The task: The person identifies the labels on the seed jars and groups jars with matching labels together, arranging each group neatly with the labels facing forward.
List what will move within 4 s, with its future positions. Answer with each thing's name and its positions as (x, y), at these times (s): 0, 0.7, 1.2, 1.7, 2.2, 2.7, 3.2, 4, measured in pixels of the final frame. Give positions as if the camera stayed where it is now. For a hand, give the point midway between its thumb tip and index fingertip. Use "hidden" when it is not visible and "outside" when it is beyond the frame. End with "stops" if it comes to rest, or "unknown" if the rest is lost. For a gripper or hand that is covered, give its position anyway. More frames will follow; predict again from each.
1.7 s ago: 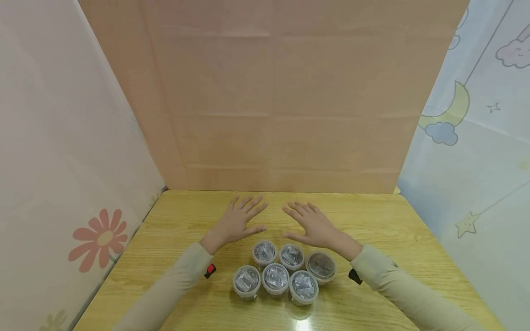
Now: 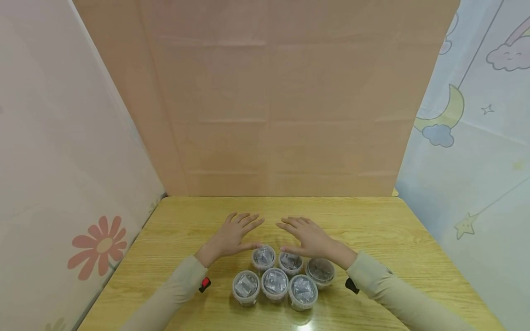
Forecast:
left hand: (266, 235) (267, 240) (266, 245) (266, 248) (267, 253) (266, 255) (265, 260) (264, 259)
right hand: (283, 238) (281, 242) (280, 247) (279, 249) (279, 251) unknown

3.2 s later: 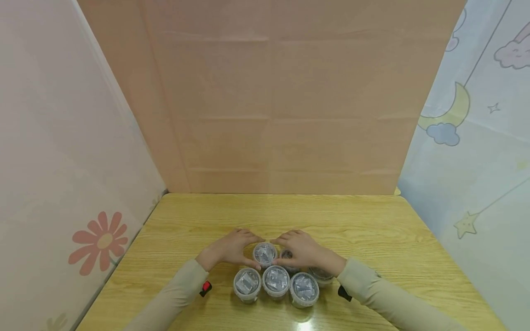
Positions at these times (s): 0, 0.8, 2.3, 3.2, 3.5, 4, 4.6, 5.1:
small clear seed jar with purple label: (265, 255) (265, 255) (269, 243) (273, 238) (274, 237) (276, 234) stops
left hand: (266, 258) (266, 258) (272, 247) (274, 240) (275, 238) (275, 232) stops
right hand: (275, 256) (274, 256) (279, 244) (281, 238) (281, 239) (283, 234) (284, 232) (288, 229)

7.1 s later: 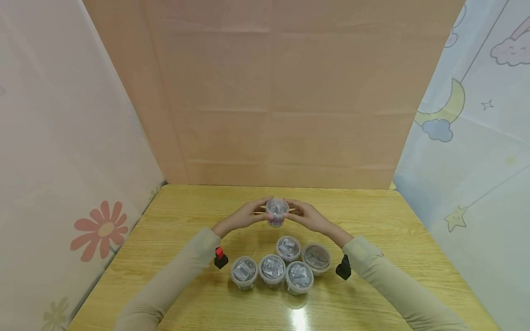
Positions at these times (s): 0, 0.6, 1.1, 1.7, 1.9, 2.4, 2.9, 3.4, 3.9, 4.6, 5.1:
small clear seed jar with purple label: (277, 211) (278, 212) (280, 212) (280, 214) (280, 215) (280, 219) stops
left hand: (277, 208) (277, 209) (280, 209) (280, 211) (280, 212) (280, 217) (281, 220) (280, 220) (280, 220) (279, 218) (276, 216)
right hand: (287, 209) (288, 210) (290, 211) (289, 212) (289, 213) (290, 217) (290, 220) (290, 221) (289, 221) (294, 217) (296, 219)

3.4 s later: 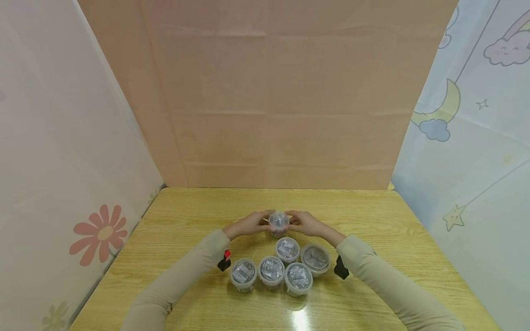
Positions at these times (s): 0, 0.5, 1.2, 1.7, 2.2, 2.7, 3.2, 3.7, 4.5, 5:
left hand: (279, 221) (279, 221) (278, 219) (274, 217) (273, 216) (274, 227) (278, 236) (279, 244) (283, 252) (283, 249)
right hand: (288, 222) (288, 222) (293, 217) (295, 219) (296, 226) (295, 235) (295, 240) (294, 246) stops

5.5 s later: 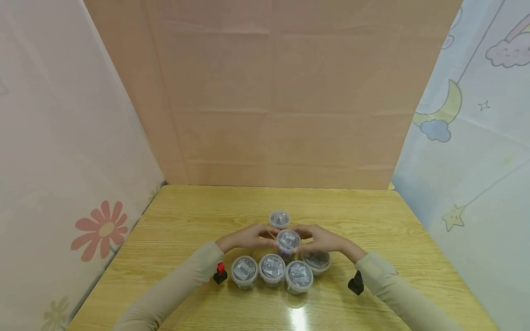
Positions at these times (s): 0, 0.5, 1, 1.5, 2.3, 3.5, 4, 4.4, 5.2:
small clear seed jar with purple label: (288, 243) (289, 238) (288, 236) (287, 233) (288, 226) stops
left hand: (285, 243) (288, 240) (290, 236) (290, 234) (290, 227) (290, 224) (287, 218) (288, 217) (290, 221)
right hand: (295, 244) (297, 239) (297, 233) (297, 229) (297, 223) (300, 222) stops

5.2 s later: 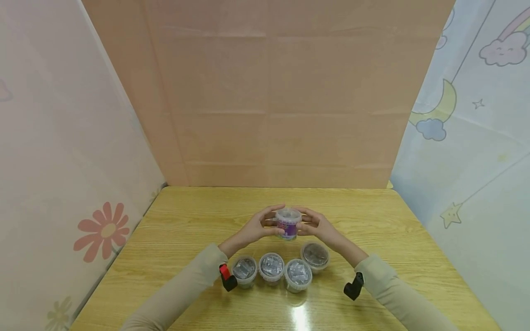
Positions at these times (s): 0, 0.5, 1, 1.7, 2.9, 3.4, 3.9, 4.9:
small clear seed jar with purple label: (288, 223) (287, 220) (289, 220) (288, 220) (294, 217) (297, 214) stops
left hand: (288, 220) (287, 218) (287, 217) (286, 216) (291, 212) (296, 211) (299, 210) (302, 214)
right hand: (300, 217) (298, 217) (300, 217) (300, 217) (305, 213) (308, 211) (311, 210) (313, 213)

